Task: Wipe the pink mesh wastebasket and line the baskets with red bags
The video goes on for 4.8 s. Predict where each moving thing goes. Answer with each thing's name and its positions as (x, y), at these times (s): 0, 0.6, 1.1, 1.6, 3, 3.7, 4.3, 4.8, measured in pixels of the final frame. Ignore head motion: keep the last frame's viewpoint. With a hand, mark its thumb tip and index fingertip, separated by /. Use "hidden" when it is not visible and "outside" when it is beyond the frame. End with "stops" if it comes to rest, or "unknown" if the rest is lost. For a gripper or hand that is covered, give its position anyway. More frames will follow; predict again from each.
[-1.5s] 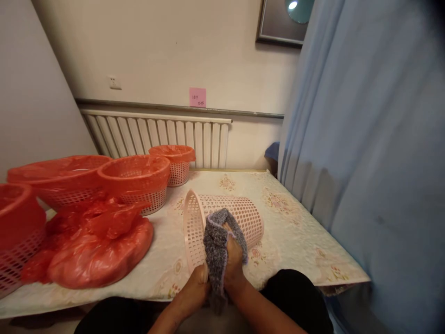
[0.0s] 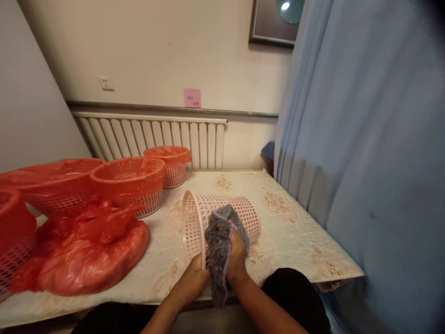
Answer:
pink mesh wastebasket: (218, 226) (215, 237) (214, 230) (215, 226) (213, 234) (212, 229) (212, 239) (210, 228)
gray cleaning cloth: (219, 247) (245, 241) (247, 238) (216, 248) (223, 249) (214, 250) (252, 234) (224, 246)
left hand: (220, 263)/(227, 257) (217, 295)/(234, 276) (220, 260)/(226, 242) (222, 263)/(226, 261) (218, 271)/(223, 266) (220, 275)/(227, 272) (221, 296)/(232, 277) (218, 256)/(223, 248)
right hand: (223, 237)/(220, 225) (250, 213)/(246, 211) (255, 219)/(253, 216) (217, 239)/(211, 226) (227, 228)/(221, 218) (216, 244)/(212, 232) (258, 212)/(255, 211) (226, 236)/(222, 229)

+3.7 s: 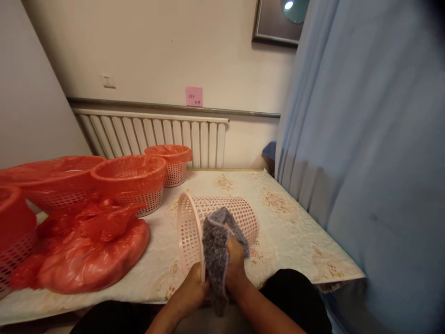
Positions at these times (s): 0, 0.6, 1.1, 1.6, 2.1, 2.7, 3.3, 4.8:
pink mesh wastebasket: (214, 229) (214, 239) (212, 228) (209, 238) (208, 237) (213, 239) stops
gray cleaning cloth: (216, 250) (254, 234) (226, 246) (242, 243) (242, 242) (231, 242) (232, 246) (232, 247)
left hand: (222, 276)/(228, 272) (223, 296)/(234, 277) (220, 256)/(225, 248) (224, 283)/(234, 272) (221, 284)/(235, 270) (207, 273)/(208, 261) (190, 255)/(188, 250) (186, 256)/(180, 252)
right hand: (218, 244)/(214, 232) (260, 212)/(257, 211) (228, 236)/(224, 229) (244, 215)/(239, 213) (254, 222)/(246, 221) (233, 227)/(227, 220) (234, 230)/(229, 224) (233, 233)/(230, 228)

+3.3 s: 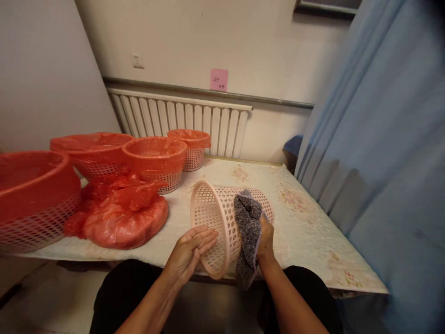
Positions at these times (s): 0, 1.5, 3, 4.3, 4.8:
pink mesh wastebasket: (227, 224) (228, 223) (228, 223) (231, 214) (228, 218)
gray cleaning cloth: (248, 233) (248, 234) (248, 234) (234, 233) (262, 229)
left hand: (207, 234)/(206, 229) (205, 234)/(199, 229) (211, 241)/(206, 241) (232, 251)/(241, 245) (226, 263)/(243, 252)
right hand: (251, 219)/(246, 212) (250, 221)/(247, 216) (251, 220)/(247, 216) (238, 223)/(230, 209) (278, 208)/(270, 207)

